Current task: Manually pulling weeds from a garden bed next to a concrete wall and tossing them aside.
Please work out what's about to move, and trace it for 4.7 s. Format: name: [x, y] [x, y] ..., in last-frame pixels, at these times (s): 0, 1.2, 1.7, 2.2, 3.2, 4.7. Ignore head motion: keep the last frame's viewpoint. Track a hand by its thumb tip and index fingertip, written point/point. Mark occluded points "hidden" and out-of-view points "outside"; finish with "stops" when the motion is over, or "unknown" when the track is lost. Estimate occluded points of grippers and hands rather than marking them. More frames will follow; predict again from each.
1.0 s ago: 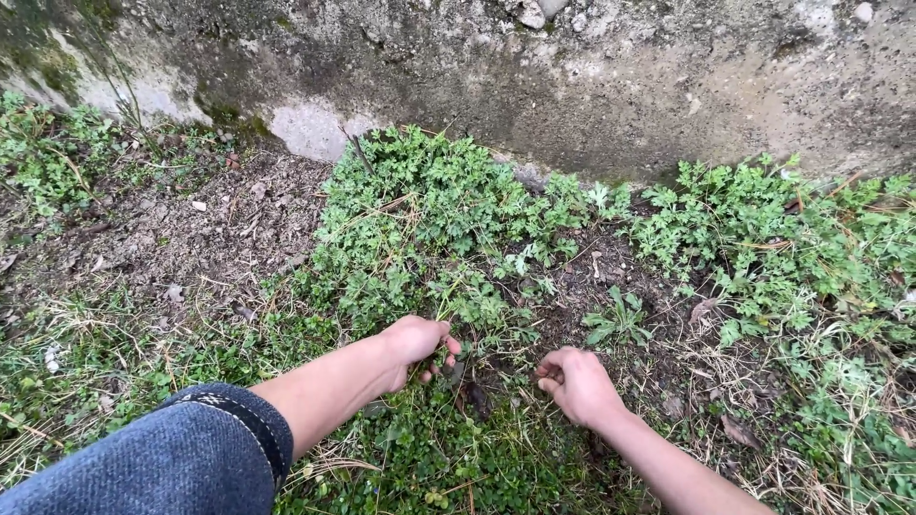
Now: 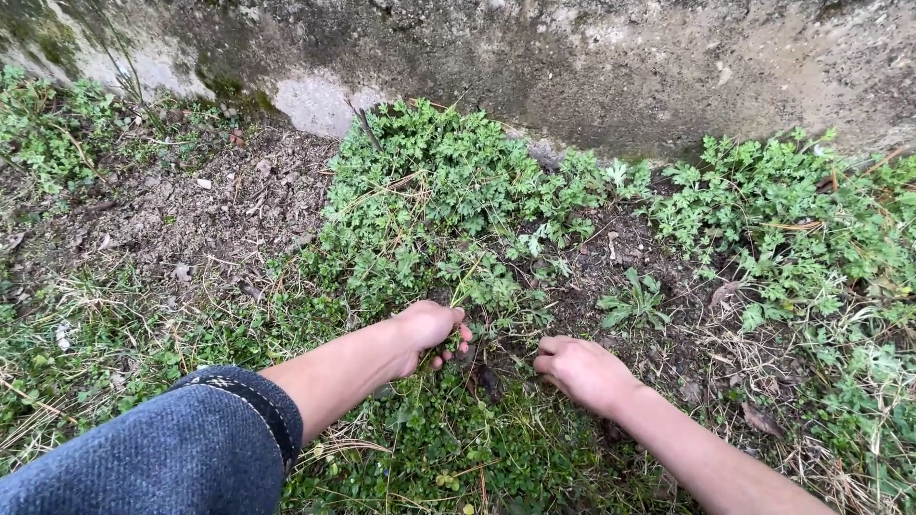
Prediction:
bunch of green weeds: [451, 336] [450, 334] [450, 334] [448, 328] [456, 321] [558, 330]
left hand: [456, 313]/[464, 339] [455, 312]/[462, 340] [456, 310]/[463, 340] [456, 304]/[464, 335] [466, 296]/[475, 322] [595, 295]/[590, 328]
right hand: [547, 377]/[548, 377] [545, 375]/[539, 372] [548, 367]/[541, 374] [553, 367]/[550, 375] [575, 387]/[582, 399] [587, 326]/[581, 301]

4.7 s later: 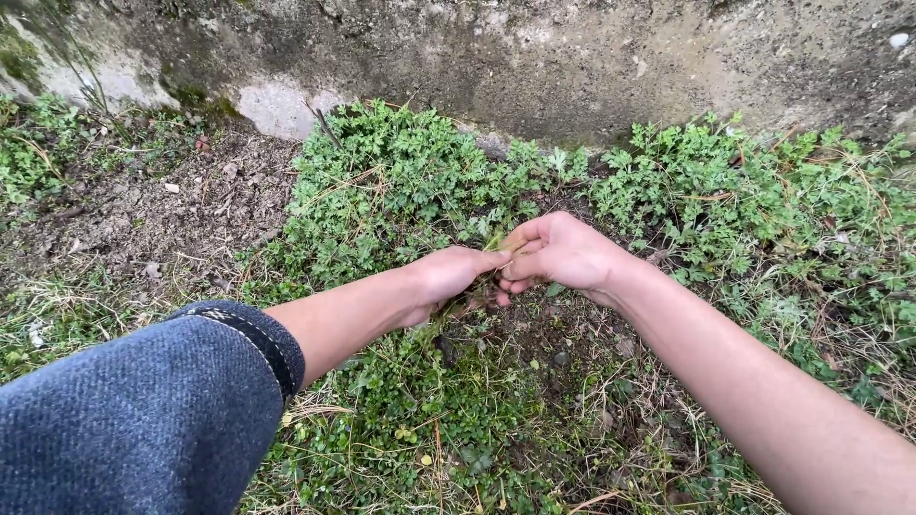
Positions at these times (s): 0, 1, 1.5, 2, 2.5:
bunch of green weeds: [481, 285] [536, 255] [552, 254] [600, 230] [897, 122]
left hand: [509, 252]/[511, 283] [533, 230]/[533, 243] [538, 262]/[535, 251] [611, 251]/[590, 190] [591, 268]/[571, 207]
right hand: [500, 276]/[500, 260] [549, 250]/[505, 267] [545, 233]/[519, 236] [601, 213]/[586, 214] [877, 95]/[876, 96]

